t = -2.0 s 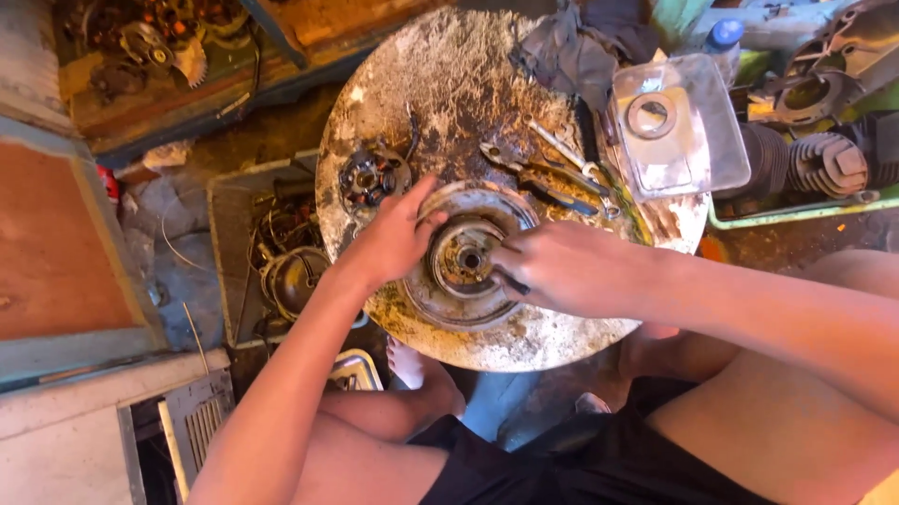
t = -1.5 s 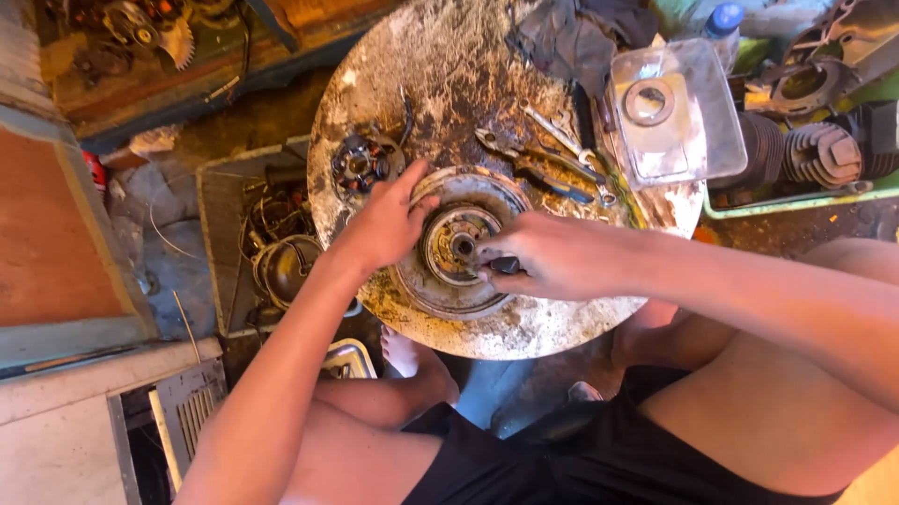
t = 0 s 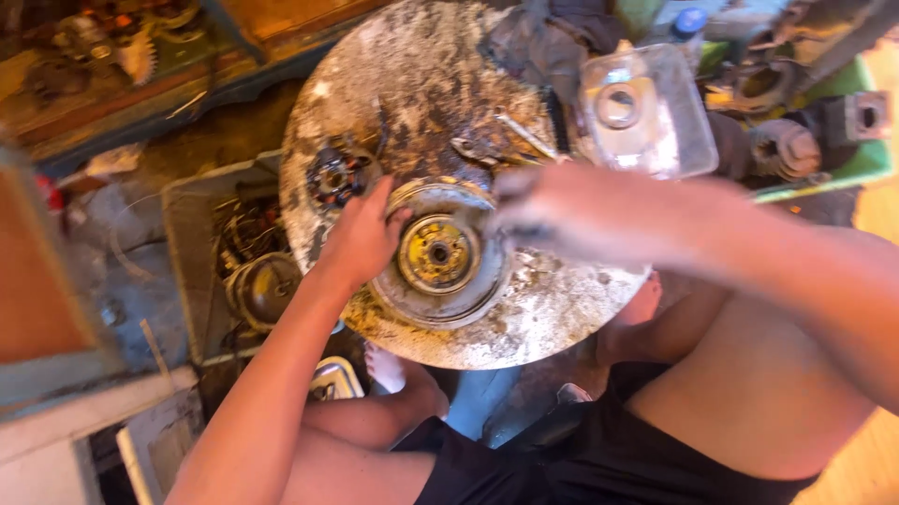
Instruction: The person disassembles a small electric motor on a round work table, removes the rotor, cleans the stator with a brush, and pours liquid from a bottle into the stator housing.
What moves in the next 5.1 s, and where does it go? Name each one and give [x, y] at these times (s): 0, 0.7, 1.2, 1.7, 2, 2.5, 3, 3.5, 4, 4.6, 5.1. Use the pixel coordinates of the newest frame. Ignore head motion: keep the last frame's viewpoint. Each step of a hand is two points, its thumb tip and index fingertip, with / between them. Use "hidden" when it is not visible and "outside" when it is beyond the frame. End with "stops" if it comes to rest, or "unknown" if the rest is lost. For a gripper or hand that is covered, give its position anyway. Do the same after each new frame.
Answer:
small black-handled brush: [517, 224] [636, 109] [460, 245] [458, 237] [449, 238] [536, 128] [642, 84] [482, 203] [476, 207] [460, 179] [469, 208]
left hand: [407, 217]/[397, 195] [400, 206]/[387, 182] [392, 216]/[393, 201] [379, 214]/[388, 194] [381, 217]/[389, 194] [378, 226]/[390, 186] [374, 225]/[386, 186] [380, 227]/[386, 195] stops
right hand: [518, 248]/[503, 246] [626, 118]/[652, 107] [451, 265]/[437, 260] [457, 253]/[453, 248] [445, 258]/[453, 253] [528, 128]/[520, 121] [629, 106]/[657, 127] [475, 242]/[501, 235] [469, 245]/[481, 235] [455, 210]/[472, 211] [462, 239]/[478, 235]

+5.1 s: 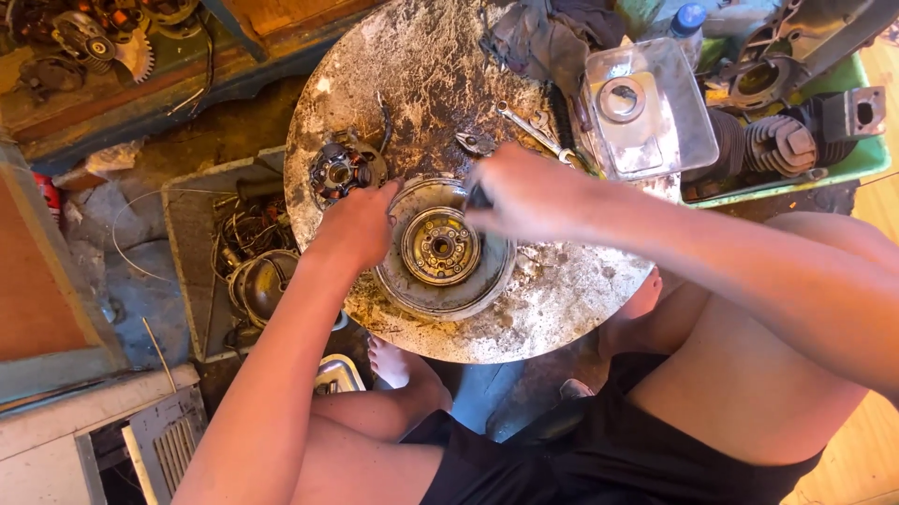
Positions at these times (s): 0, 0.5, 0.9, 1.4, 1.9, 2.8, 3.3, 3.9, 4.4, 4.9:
small black-handled brush: [476, 201] [471, 268] [472, 235] [627, 43] [641, 161] [644, 181] stops
clear plastic bottle with blue cap: [681, 36] [681, 36] [681, 36] hidden hidden [684, 57] [746, 28] [711, 47] [580, 16] [556, 99]
left hand: [390, 222]/[394, 190] [392, 220]/[394, 188] [384, 215]/[385, 189] [387, 213]/[389, 184] [392, 217]/[392, 182] [404, 214]/[400, 187] [371, 220]/[399, 177] [333, 209]/[355, 153] [337, 210]/[361, 165] [330, 199]/[336, 157]
right hand: [471, 230]/[487, 227] [468, 296]/[487, 296] [471, 264]/[470, 256] [610, 69]/[616, 29] [619, 192]/[629, 138] [665, 115]/[699, 51] [687, 80]/[711, 52] [660, 128]/[573, 73] [510, 162]/[442, 116] [501, 223]/[414, 212]

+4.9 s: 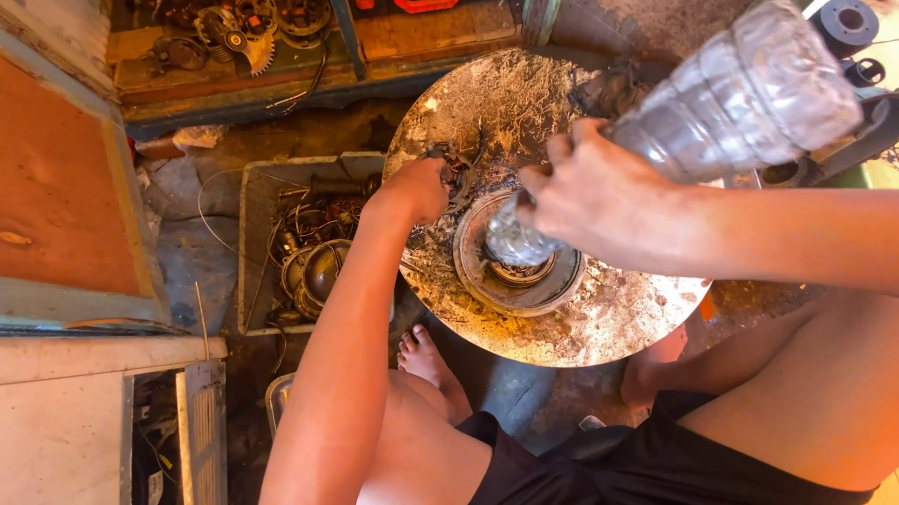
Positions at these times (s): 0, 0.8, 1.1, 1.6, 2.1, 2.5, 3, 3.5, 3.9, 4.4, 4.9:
clear plastic bottle with blue cap: [688, 129] [800, 134] [824, 150] [821, 173] [803, 171] [788, 172] [756, 138] [750, 174] [744, 161] [759, 178] [754, 143]
left hand: [436, 192]/[442, 162] [508, 204]/[491, 191] [529, 165]/[536, 197] [534, 229]/[539, 222] [518, 230]/[530, 216] [520, 236]/[537, 219] [487, 232]/[481, 221] [465, 233]/[472, 225] [465, 231]/[468, 219] [468, 237]/[470, 236] [453, 239]/[457, 203]
right hand: [616, 221]/[539, 204] [678, 194]/[638, 152] [712, 191]/[674, 163] [698, 219]/[649, 197] [701, 229]/[651, 194] [702, 233]/[649, 196] [655, 215]/[633, 211] [655, 253]/[601, 253] [630, 212]/[570, 218] [649, 259]/[648, 256] [649, 209]/[640, 201]

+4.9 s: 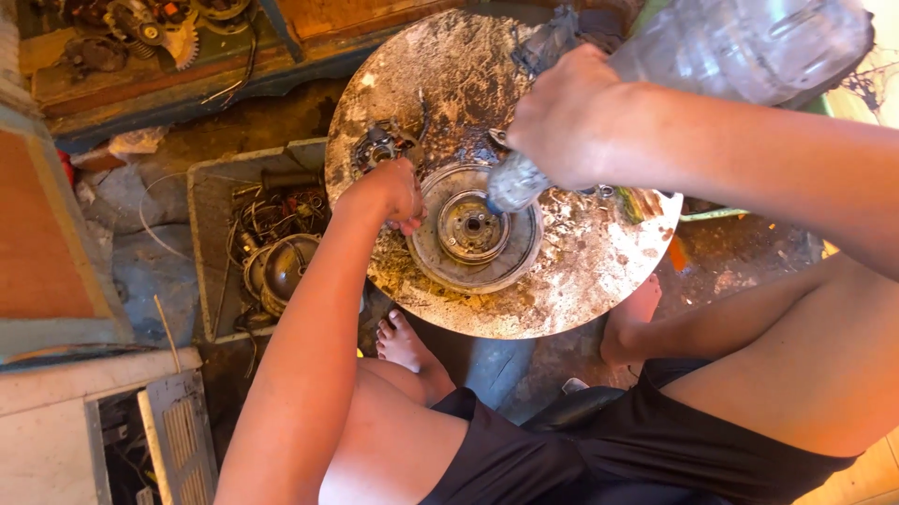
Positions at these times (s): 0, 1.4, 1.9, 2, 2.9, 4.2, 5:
small black-handled brush: [661, 172] [661, 172] [661, 172] [661, 172] [661, 172] [661, 172] [605, 106]
clear plastic bottle with blue cap: [674, 77] [727, 95] [766, 106] [770, 105] [824, 20] [694, 51] [694, 51]
left hand: [404, 217]/[406, 179] [404, 222]/[394, 188] [397, 227]/[408, 201] [395, 231]/[409, 205] [423, 221]/[398, 198] [416, 221]/[401, 199] [408, 226]/[402, 207]
right hand: [581, 162]/[573, 155] [633, 179]/[616, 162] [654, 176]/[646, 170] [655, 179]/[635, 168] [788, 43]/outside [725, 182]/[685, 98] [616, 127]/[598, 122]

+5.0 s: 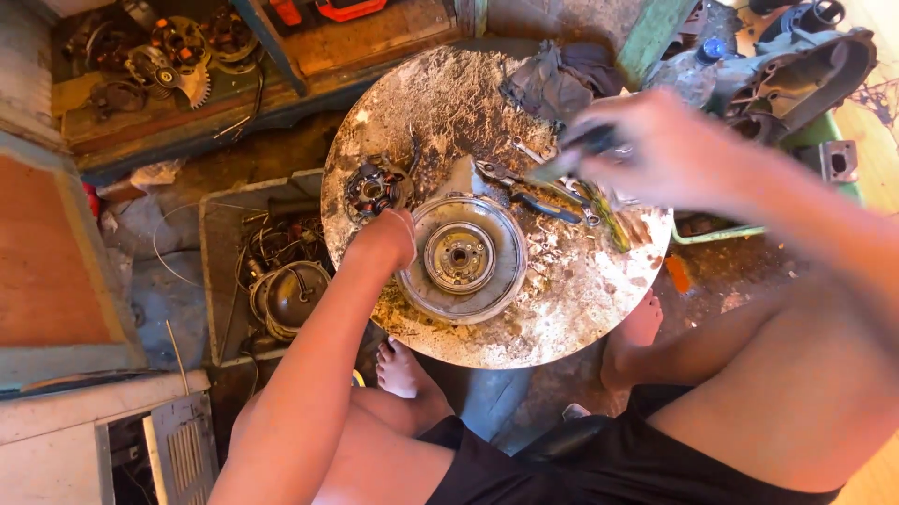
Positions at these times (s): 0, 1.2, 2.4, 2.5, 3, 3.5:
small black-handled brush: [576, 151] [436, 228] [445, 253] [441, 239] [467, 234] [490, 214]
left hand: [403, 256]/[398, 237] [398, 238]/[400, 237] stops
right hand: [585, 173]/[571, 167] [428, 240]/[420, 242] [438, 271]/[439, 277] [434, 243]/[429, 251] [458, 241]/[452, 245] [500, 232]/[496, 229]

